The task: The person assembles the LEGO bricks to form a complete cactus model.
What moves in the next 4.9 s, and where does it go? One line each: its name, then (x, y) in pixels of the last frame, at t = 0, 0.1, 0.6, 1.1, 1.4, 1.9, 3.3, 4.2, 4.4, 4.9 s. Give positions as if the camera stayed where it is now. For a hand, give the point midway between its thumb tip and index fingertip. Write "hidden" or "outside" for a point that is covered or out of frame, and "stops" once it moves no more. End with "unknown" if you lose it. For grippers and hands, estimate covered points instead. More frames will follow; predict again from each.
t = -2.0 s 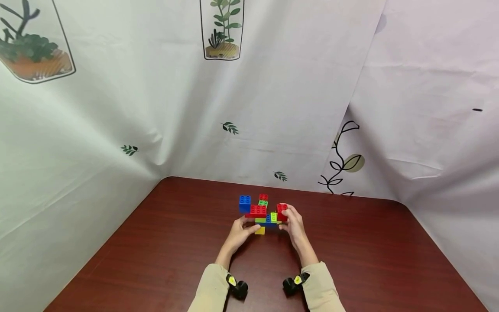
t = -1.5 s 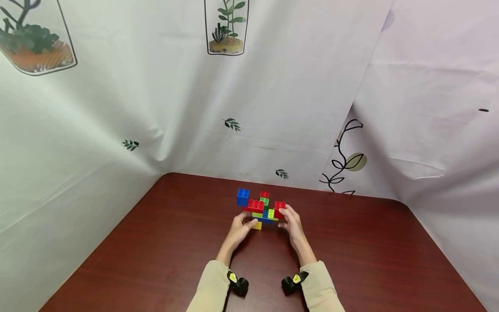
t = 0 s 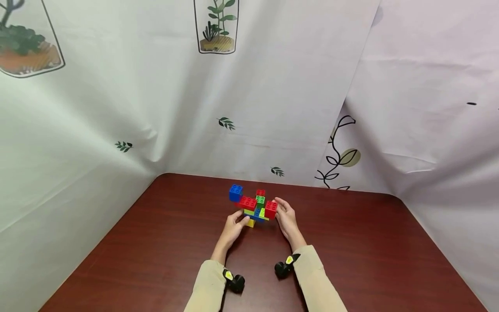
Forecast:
green square LEGO brick: (260, 201) (260, 201) (260, 201) (262, 205) (264, 204) (263, 204) (270, 189) (255, 199) stops
right hand: (272, 203) (272, 202) (263, 201) (260, 205) (263, 206) (266, 207) (272, 187) (252, 196) stops

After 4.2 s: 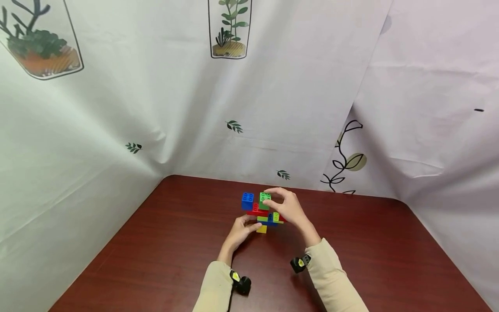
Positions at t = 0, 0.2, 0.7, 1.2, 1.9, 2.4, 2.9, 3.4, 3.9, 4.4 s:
right hand: (260, 198) (259, 199) (259, 200) (259, 201) (259, 203) (258, 202) (258, 203) (258, 202) (259, 195) (269, 184)

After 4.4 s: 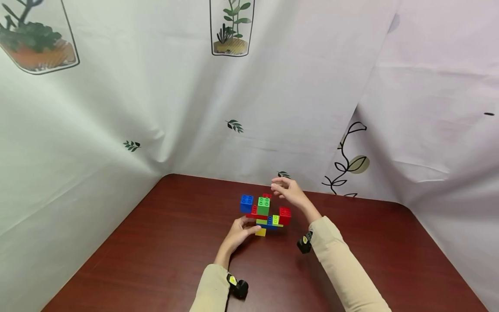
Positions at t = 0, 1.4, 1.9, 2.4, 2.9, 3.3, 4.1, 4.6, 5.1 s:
red square LEGO brick: (267, 197) (267, 197) (267, 198) (270, 200) (277, 198) (277, 193) (272, 190) (267, 193) (265, 197)
right hand: (269, 185) (264, 199) (266, 201) (268, 202) (275, 197) (276, 190) (268, 185) (262, 190) (260, 194)

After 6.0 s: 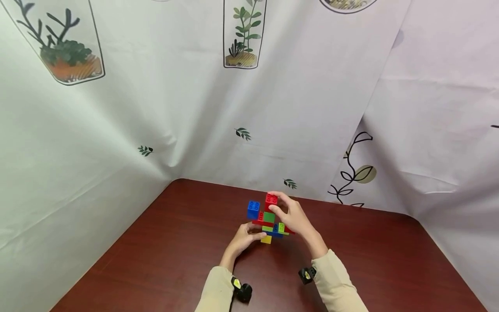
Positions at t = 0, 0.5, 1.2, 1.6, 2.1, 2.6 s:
left hand: (263, 232) (263, 231) (264, 229) (256, 210) (264, 214) (258, 210)
right hand: (266, 202) (266, 202) (266, 204) (273, 199) (274, 198) (285, 207)

